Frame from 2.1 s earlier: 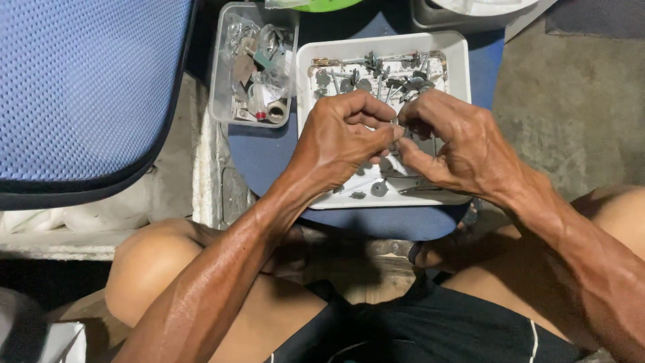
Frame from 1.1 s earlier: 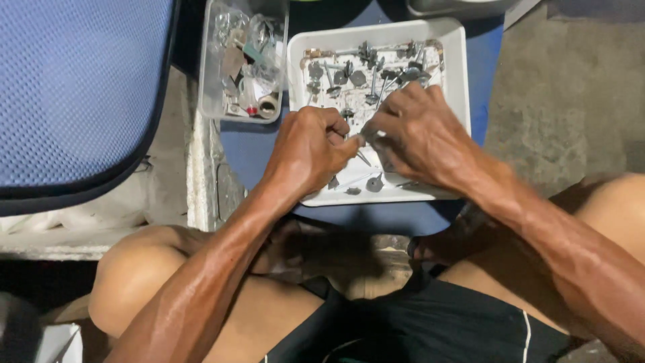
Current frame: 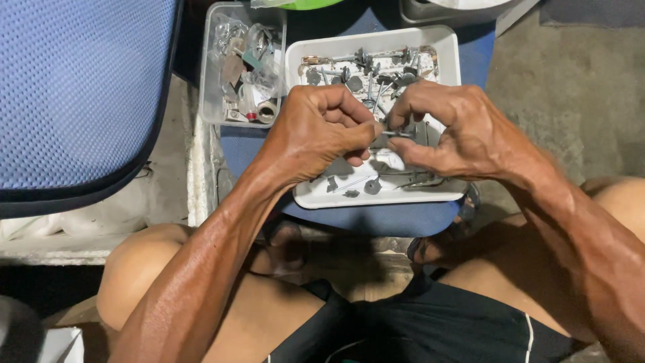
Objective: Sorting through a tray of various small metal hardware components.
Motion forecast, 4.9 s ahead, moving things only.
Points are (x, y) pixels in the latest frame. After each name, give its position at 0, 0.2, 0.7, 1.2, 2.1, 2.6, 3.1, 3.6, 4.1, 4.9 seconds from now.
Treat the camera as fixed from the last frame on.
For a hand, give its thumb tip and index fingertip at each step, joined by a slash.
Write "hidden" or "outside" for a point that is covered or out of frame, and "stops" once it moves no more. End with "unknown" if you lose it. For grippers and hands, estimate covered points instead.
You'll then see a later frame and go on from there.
silver roofing nail: (396, 133) (376, 130) hidden hidden hidden hidden hidden hidden hidden hidden
silver roofing nail: hidden hidden hidden (381, 110) (395, 116) hidden hidden hidden hidden hidden
left hand: (374, 132)/(372, 132) (351, 123)/(341, 125) (339, 106)/(333, 113) (378, 127)/(372, 136) (392, 113)/(399, 103) (358, 106)/(353, 119) (379, 125)/(384, 94) (380, 132)/(353, 151) (380, 123)/(386, 129) (341, 128)/(327, 117)
right hand: (394, 144)/(400, 128) (402, 148)/(408, 136) (363, 130)/(352, 119) (396, 102)/(402, 89) (392, 116)/(401, 108) (407, 119)/(403, 108) (413, 124)/(409, 124) (409, 121)/(412, 110) (406, 110)/(404, 109) (409, 130)/(412, 120)

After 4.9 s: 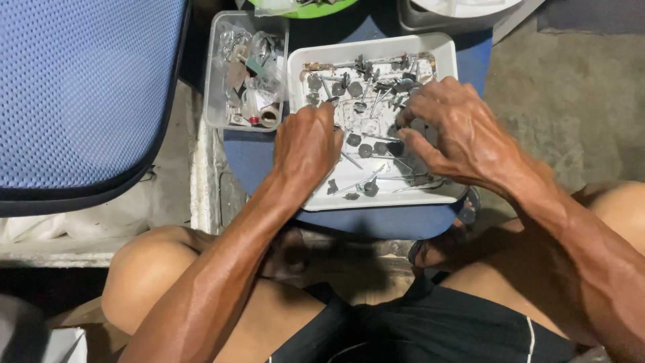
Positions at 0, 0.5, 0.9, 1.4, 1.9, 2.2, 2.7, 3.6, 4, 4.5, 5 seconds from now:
silver roofing nail: hidden (387, 122) (398, 122) (389, 130) (401, 109) hidden hidden hidden hidden hidden hidden
silver roofing nail: hidden hidden hidden hidden hidden hidden hidden (377, 126) (390, 115) hidden hidden
silver roofing nail: hidden hidden hidden hidden hidden hidden hidden hidden hidden (380, 95) (375, 107)
left hand: (340, 132)/(326, 121) (368, 128)/(362, 129) (386, 131)/(378, 132) (379, 133)/(382, 137) (383, 110)/(373, 116) (357, 105)/(357, 121) (367, 118)/(362, 114) (377, 138)/(381, 113) (371, 136)/(362, 131) (351, 124)/(353, 115) (373, 118)/(367, 100)
right hand: (405, 133)/(408, 123) (397, 123)/(390, 100) (411, 126)/(404, 115) (396, 131)/(388, 119) (422, 109)/(427, 107) (420, 108)/(419, 113) (407, 104)/(409, 100) (391, 122)/(385, 119) (409, 105)/(401, 103) (399, 92)/(397, 77) (395, 90)/(401, 92)

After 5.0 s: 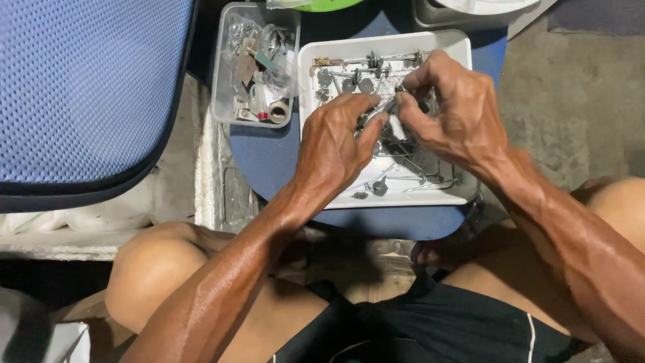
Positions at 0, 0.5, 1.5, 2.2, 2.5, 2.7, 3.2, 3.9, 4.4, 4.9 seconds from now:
silver roofing nail: (388, 105) (401, 123) hidden hidden hidden hidden hidden hidden hidden hidden
silver roofing nail: hidden hidden hidden (390, 86) (404, 100) (397, 108) (394, 101) (394, 103) hidden hidden
left hand: (385, 116)/(379, 97) (389, 127)/(394, 126) (372, 86)/(358, 125) (363, 92)/(371, 90) (378, 109)/(386, 119) (375, 117)/(381, 129) (387, 105)/(387, 111) (411, 104)/(389, 112) (372, 96)/(370, 104) (359, 98)/(366, 99)
right hand: (409, 88)/(415, 91) (405, 124)/(405, 118) (401, 86)/(408, 81) (414, 81)/(413, 78) (429, 98)/(422, 96) (416, 109)/(413, 107) (407, 99)/(411, 102) (405, 101)/(413, 105) (415, 122)/(411, 127) (388, 108)/(386, 100)

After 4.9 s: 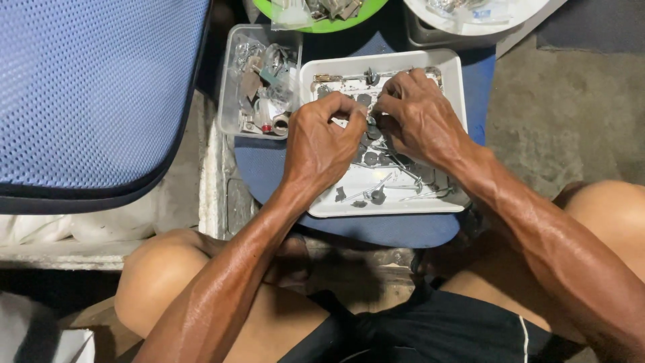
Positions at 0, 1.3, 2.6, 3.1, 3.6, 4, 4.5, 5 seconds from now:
silver roofing nail: hidden hidden (397, 99) (398, 109) (402, 127) (396, 140) (396, 125) (435, 101)
left hand: (356, 113)/(364, 114) (387, 102)/(378, 90) (361, 114)/(356, 126) (378, 125)/(386, 117) (382, 132)/(382, 135) (377, 142)/(386, 141) (380, 131)/(386, 126) (391, 125)/(378, 122)
right hand: (385, 122)/(383, 114) (396, 107)/(395, 103) (414, 109)/(407, 86) (416, 107)/(421, 98) (422, 130)/(420, 125) (413, 139)/(408, 134) (414, 122)/(406, 120) (444, 105)/(451, 100)

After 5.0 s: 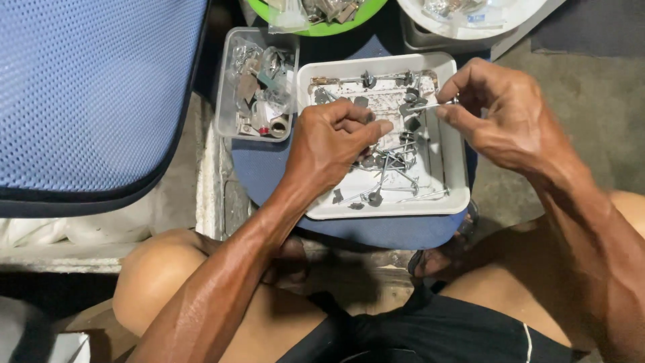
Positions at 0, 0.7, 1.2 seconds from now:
left hand: (387, 128)/(375, 125) (377, 134)/(368, 145) (388, 135)/(384, 140)
right hand: (440, 109)/(446, 103) (428, 105)/(434, 106) (420, 122)/(419, 110)

